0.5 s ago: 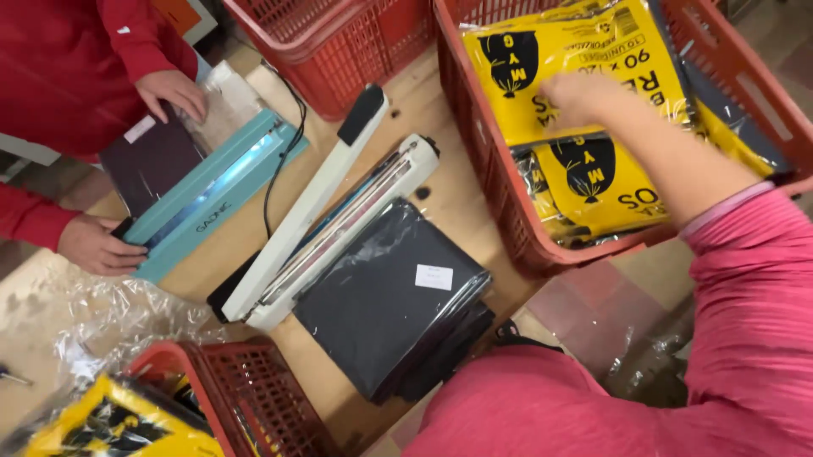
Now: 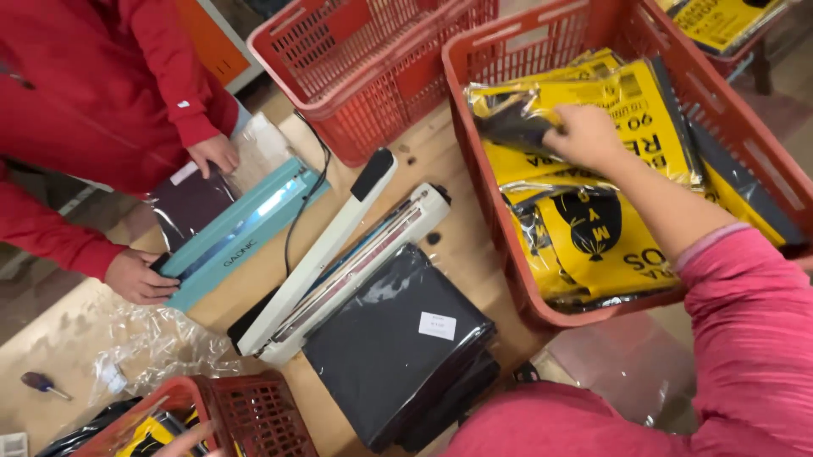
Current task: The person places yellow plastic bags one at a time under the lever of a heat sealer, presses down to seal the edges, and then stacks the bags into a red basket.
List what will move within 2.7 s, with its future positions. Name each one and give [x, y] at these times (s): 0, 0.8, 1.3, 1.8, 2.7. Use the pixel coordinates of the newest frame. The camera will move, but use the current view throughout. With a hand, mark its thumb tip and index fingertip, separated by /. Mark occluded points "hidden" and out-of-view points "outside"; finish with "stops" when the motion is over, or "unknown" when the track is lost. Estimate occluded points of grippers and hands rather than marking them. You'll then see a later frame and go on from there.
yellow pack of trash bags: [587, 124] [338, 339] [401, 396] [408, 384] [403, 374]
left hand: [258, 448]/[246, 417] [291, 384]/[266, 376] [323, 373]/[327, 368] [317, 349]/[326, 352] [313, 348]/[313, 345]
right hand: [549, 137]/[565, 130] [360, 216]/[368, 166] [394, 300]/[398, 307] [416, 285]/[417, 285] [395, 271]/[392, 272]

